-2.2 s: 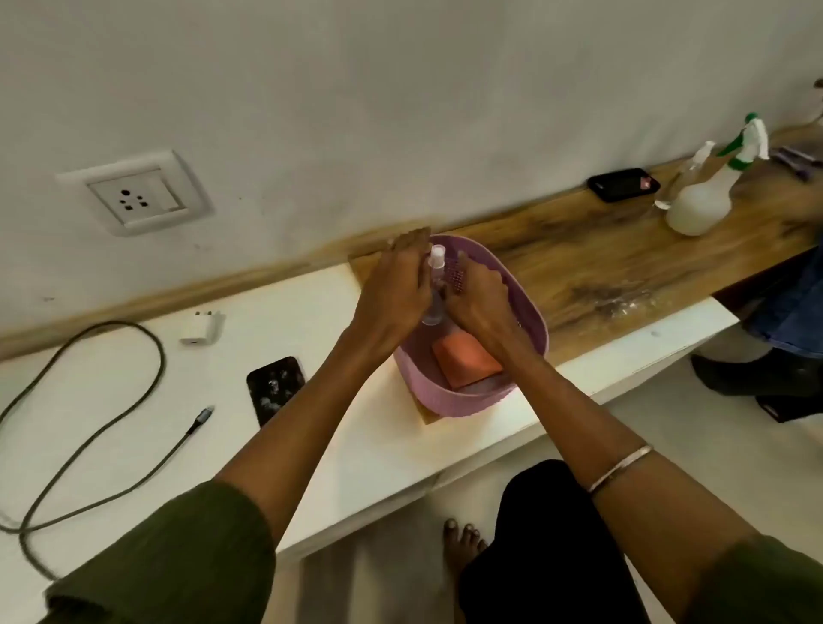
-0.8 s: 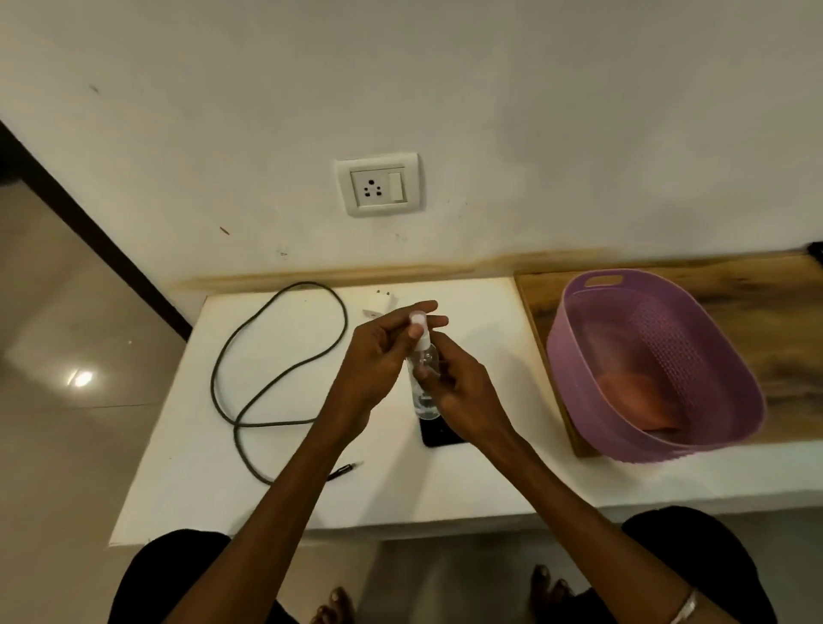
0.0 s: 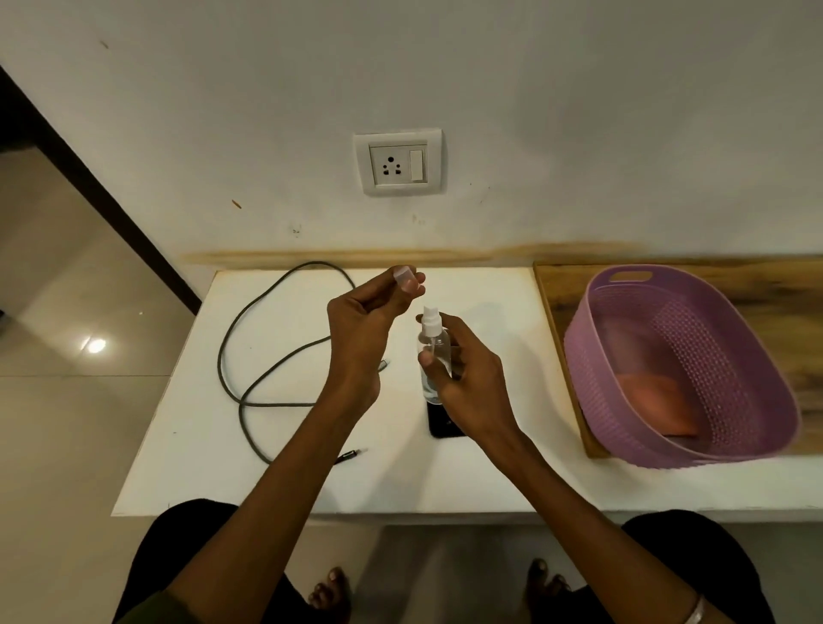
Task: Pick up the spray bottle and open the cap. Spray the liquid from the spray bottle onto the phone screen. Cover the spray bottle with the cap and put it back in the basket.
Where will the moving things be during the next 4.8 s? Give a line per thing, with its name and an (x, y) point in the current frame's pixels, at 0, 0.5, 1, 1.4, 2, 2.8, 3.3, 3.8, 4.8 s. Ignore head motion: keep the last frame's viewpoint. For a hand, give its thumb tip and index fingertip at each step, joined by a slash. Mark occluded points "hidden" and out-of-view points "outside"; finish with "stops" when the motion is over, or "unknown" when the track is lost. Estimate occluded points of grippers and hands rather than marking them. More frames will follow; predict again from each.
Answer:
small clear spray bottle: (435, 358) (471, 346) (490, 340) (507, 346) (523, 353) (548, 398) (548, 377) (527, 368) (470, 348)
clear plastic bottle cap: (405, 278) (373, 321) (373, 325) (374, 328) (374, 332) (374, 332) (374, 332) (396, 323) (447, 302)
left hand: (414, 285)/(412, 272) (380, 330)/(378, 326) (374, 337)/(362, 318) (442, 416)/(424, 327) (443, 438)/(435, 333) (441, 436)/(434, 332) (371, 325)/(371, 303) (380, 332)/(382, 314) (446, 298)/(449, 291)
right hand: (419, 349)/(425, 313) (463, 336)/(478, 294) (487, 314)/(499, 271) (480, 352)/(498, 300) (515, 354)/(519, 309) (531, 400)/(534, 350) (522, 372)/(553, 327) (505, 358)/(527, 323) (446, 340)/(457, 316)

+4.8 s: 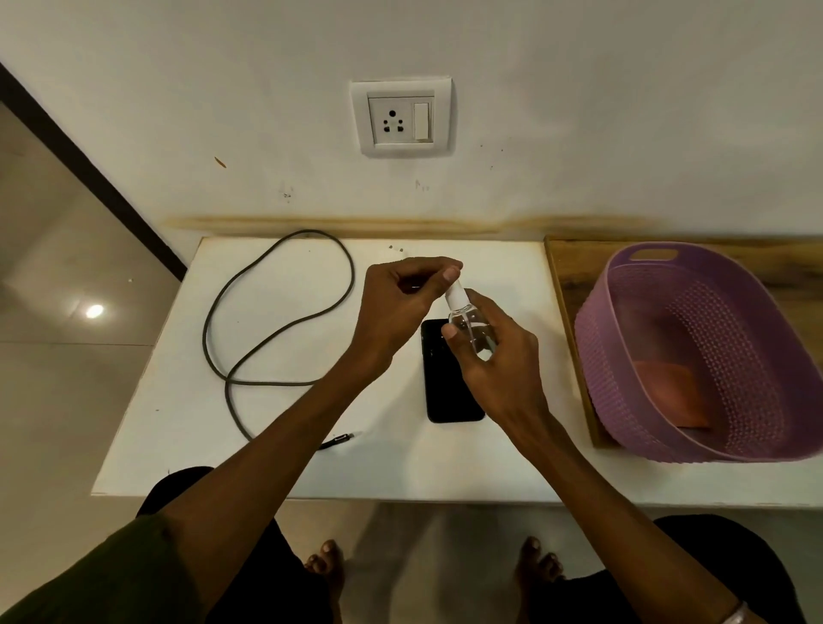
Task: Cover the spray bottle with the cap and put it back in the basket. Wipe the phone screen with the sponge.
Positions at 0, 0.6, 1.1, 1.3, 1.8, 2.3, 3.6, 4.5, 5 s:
small clear spray bottle: (475, 329) (459, 336) (463, 343) (472, 335) (470, 345) (718, 213) (661, 303) stops
clear plastic bottle cap: (451, 279) (454, 267) (452, 280) (463, 269) (465, 277) (793, 132) (701, 268) stops
orange sponge cloth: (670, 392) (670, 392) (670, 392) (670, 392) (670, 392) (670, 392) (678, 385) (591, 224) (458, 317)
left hand: (451, 274)/(454, 266) (443, 261)/(467, 250) (445, 273)/(461, 272) (456, 267)/(469, 259) (455, 269)/(479, 272) (420, 290)/(435, 274) (447, 386)/(423, 297) (442, 429)/(428, 296) (442, 423)/(419, 293)
right hand: (449, 321)/(461, 294) (449, 304)/(444, 285) (448, 309)/(443, 298) (455, 304)/(458, 282) (462, 304)/(452, 296) (723, 186)/(721, 181) (670, 370)/(663, 343) (618, 258)/(591, 212) (445, 340)/(460, 331)

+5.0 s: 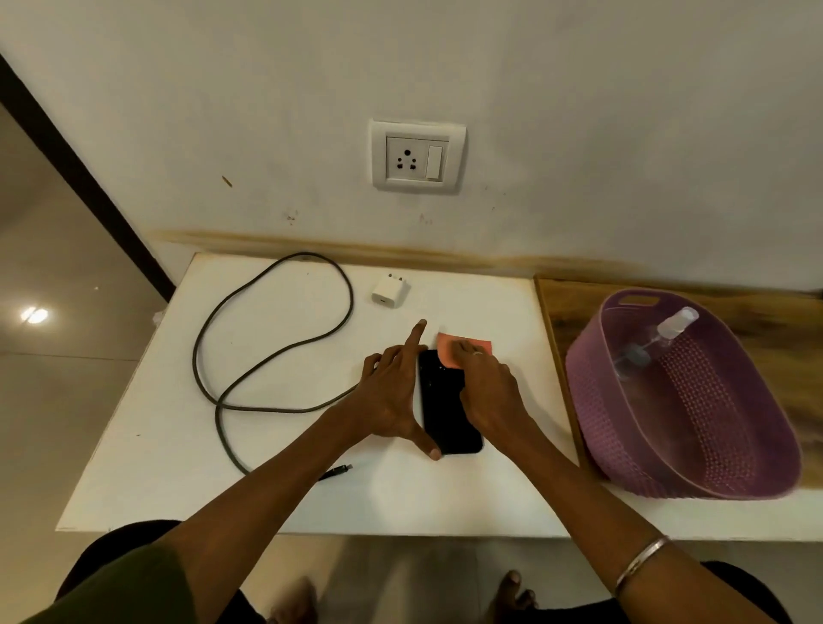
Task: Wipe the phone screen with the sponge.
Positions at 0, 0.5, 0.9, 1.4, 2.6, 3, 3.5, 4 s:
orange sponge cloth: (463, 350) (443, 358) (441, 368) (485, 363) (444, 395) (463, 394) (479, 395) (469, 405)
left hand: (443, 455)/(422, 323) (444, 456)/(419, 322) (443, 456)/(431, 328) (444, 454)/(432, 335) (442, 456)/(429, 337) (444, 455)/(428, 340) (443, 457)/(427, 348) (442, 457)/(426, 348)
right hand: (444, 370)/(457, 362) (421, 377)/(434, 368) (439, 393)/(425, 366) (484, 388)/(484, 368) (424, 414)/(428, 383) (434, 426)/(452, 399) (462, 417)/(462, 386) (459, 434)/(467, 388)

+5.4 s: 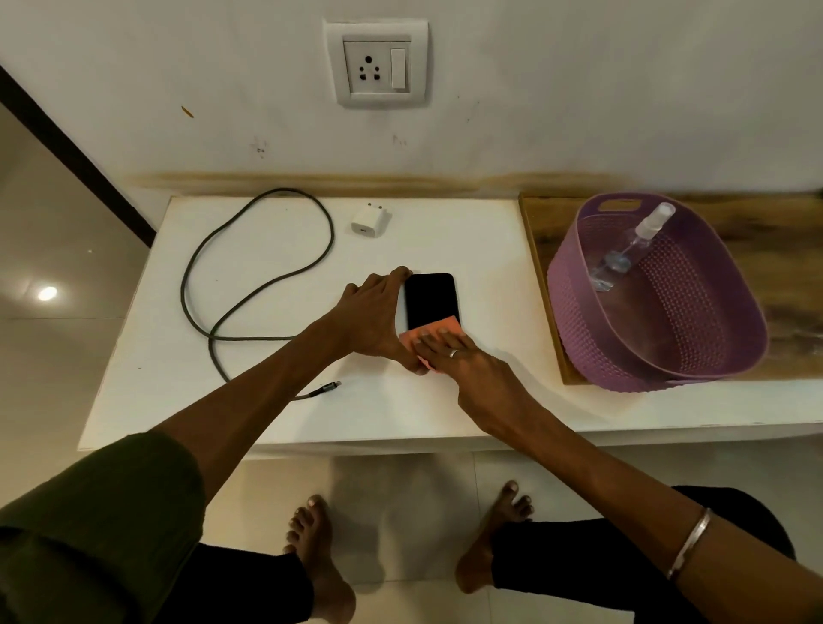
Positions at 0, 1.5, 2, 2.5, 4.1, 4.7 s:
orange sponge cloth: (432, 341) (464, 377) (457, 287) (428, 284) (451, 296) (426, 297)
right hand: (442, 371)/(416, 325) (476, 412)/(461, 353) (456, 315)/(450, 288) (415, 305)/(415, 277) (459, 321)/(437, 279) (425, 337)/(412, 289)

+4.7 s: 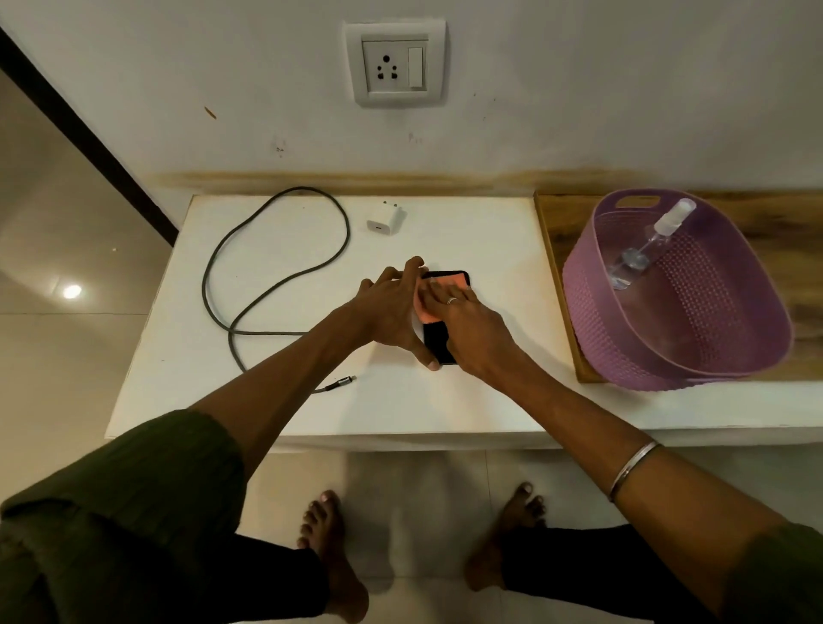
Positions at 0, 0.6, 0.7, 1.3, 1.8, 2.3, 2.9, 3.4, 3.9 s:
orange sponge cloth: (441, 293) (448, 312) (451, 308) (468, 317) (465, 325) (464, 343) (480, 349) (469, 275) (447, 320)
left hand: (439, 369)/(424, 272) (439, 367)/(434, 275) (439, 368)/(434, 282) (444, 367)/(435, 273) (447, 366)/(433, 273) (446, 367)/(433, 272) (445, 368)/(436, 272) (446, 368)/(430, 254) (449, 368)/(431, 248)
right hand: (439, 333)/(426, 286) (441, 339)/(430, 302) (448, 333)/(439, 295) (473, 340)/(464, 301) (496, 354)/(465, 305) (493, 372)/(461, 327) (481, 388)/(475, 336) (431, 302)/(447, 276) (444, 352)/(431, 320)

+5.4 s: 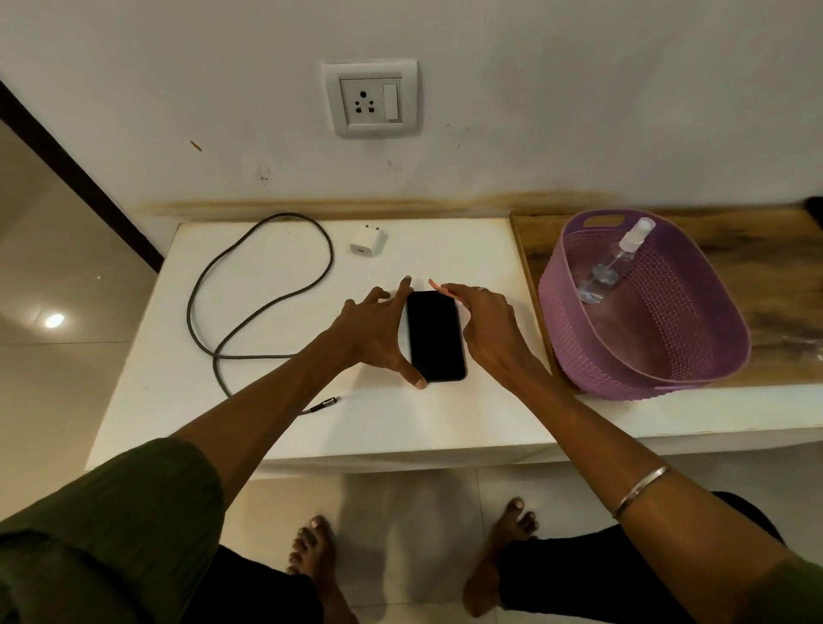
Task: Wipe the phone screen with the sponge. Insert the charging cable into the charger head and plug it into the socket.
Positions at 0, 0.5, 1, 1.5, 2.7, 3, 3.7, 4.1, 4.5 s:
orange sponge cloth: (440, 287) (655, 268) (611, 328) stops
black charging cable: (247, 319) (247, 319) (247, 319) (247, 319) (241, 314) (238, 310) (272, 297) (269, 301) (264, 304)
white charger head: (366, 239) (366, 239) (366, 239) (366, 239) (378, 242) (429, 247) (451, 274) (449, 275) (443, 279)
left hand: (427, 386)/(409, 277) (422, 371)/(398, 275) (368, 361)/(358, 314) (337, 327)/(343, 311) (343, 271)/(346, 270) (345, 247)/(350, 242) (410, 273)/(416, 262) (409, 276)/(418, 267) (408, 278)/(416, 275)
right hand: (449, 316)/(446, 292) (696, 276)/(657, 252) (603, 329)/(610, 325) (619, 332)/(608, 320) (365, 235)/(391, 228) (431, 267)/(427, 233) (451, 286)/(444, 252) (449, 284)/(447, 252) (443, 287)/(446, 258)

